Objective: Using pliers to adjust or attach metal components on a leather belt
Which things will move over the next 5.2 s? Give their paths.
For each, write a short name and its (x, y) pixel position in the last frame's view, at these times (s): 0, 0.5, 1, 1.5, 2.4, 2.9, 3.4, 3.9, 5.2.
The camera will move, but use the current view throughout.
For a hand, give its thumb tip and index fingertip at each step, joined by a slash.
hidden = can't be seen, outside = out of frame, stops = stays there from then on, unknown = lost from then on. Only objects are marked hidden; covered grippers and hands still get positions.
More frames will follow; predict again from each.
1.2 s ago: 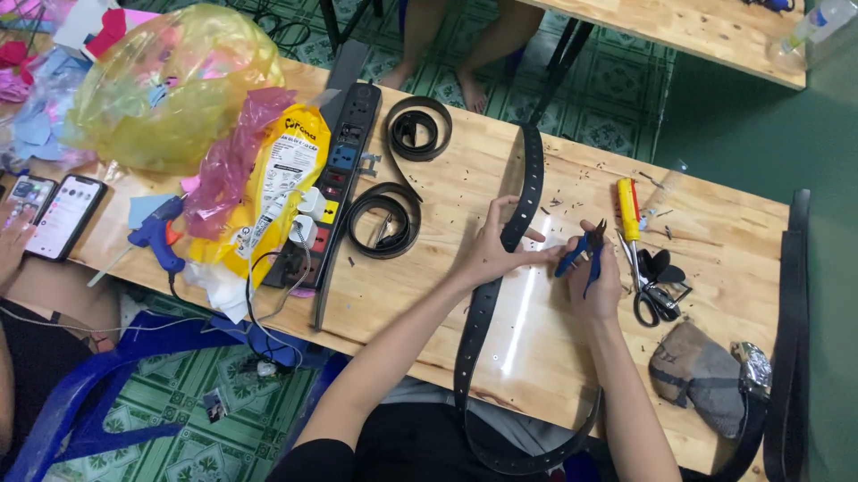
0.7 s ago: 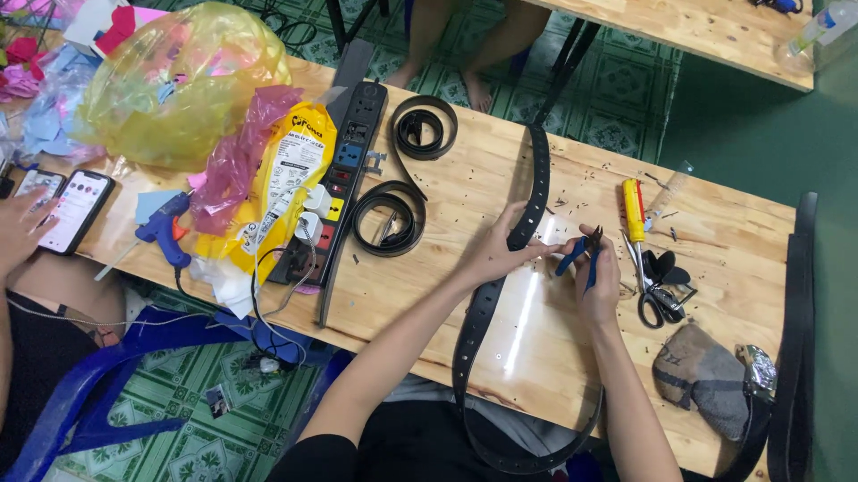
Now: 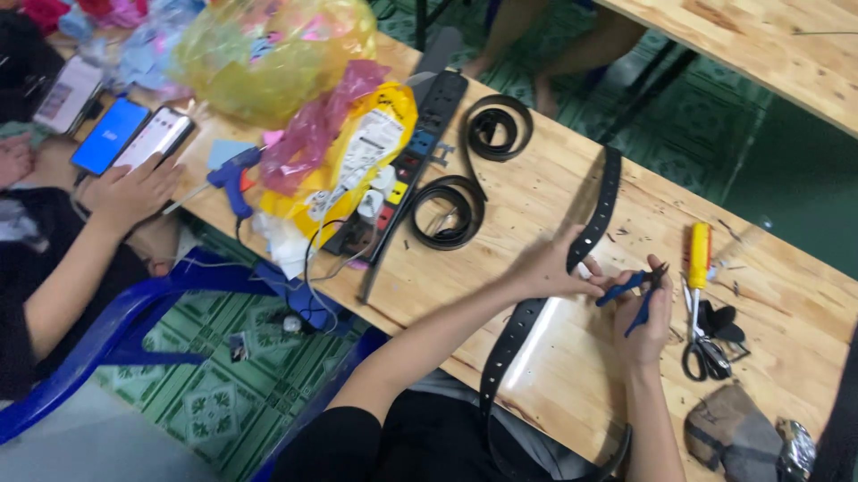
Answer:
black leather belt with holes: (517, 328) (513, 334) (513, 335) (519, 327) (534, 314) (540, 320) stops
blue-handled pliers: (639, 291) (636, 290) (632, 291) (645, 296) (609, 297) (610, 304) (600, 312) stops
left hand: (589, 290)/(584, 233) (585, 293)/(587, 239) (590, 296)/(595, 239) (597, 277)/(596, 229) (575, 244)/(602, 233) (586, 253)/(599, 235) (582, 256)/(594, 234) (585, 263)/(600, 244) (587, 257)/(599, 237)
right hand: (664, 289)/(656, 257) (659, 285)/(641, 258) (654, 283)/(639, 259) (661, 290)/(655, 269) (621, 291)/(602, 278) (621, 293)/(600, 282) (612, 294)/(587, 292) (611, 299)/(586, 294) (612, 294)/(588, 287)

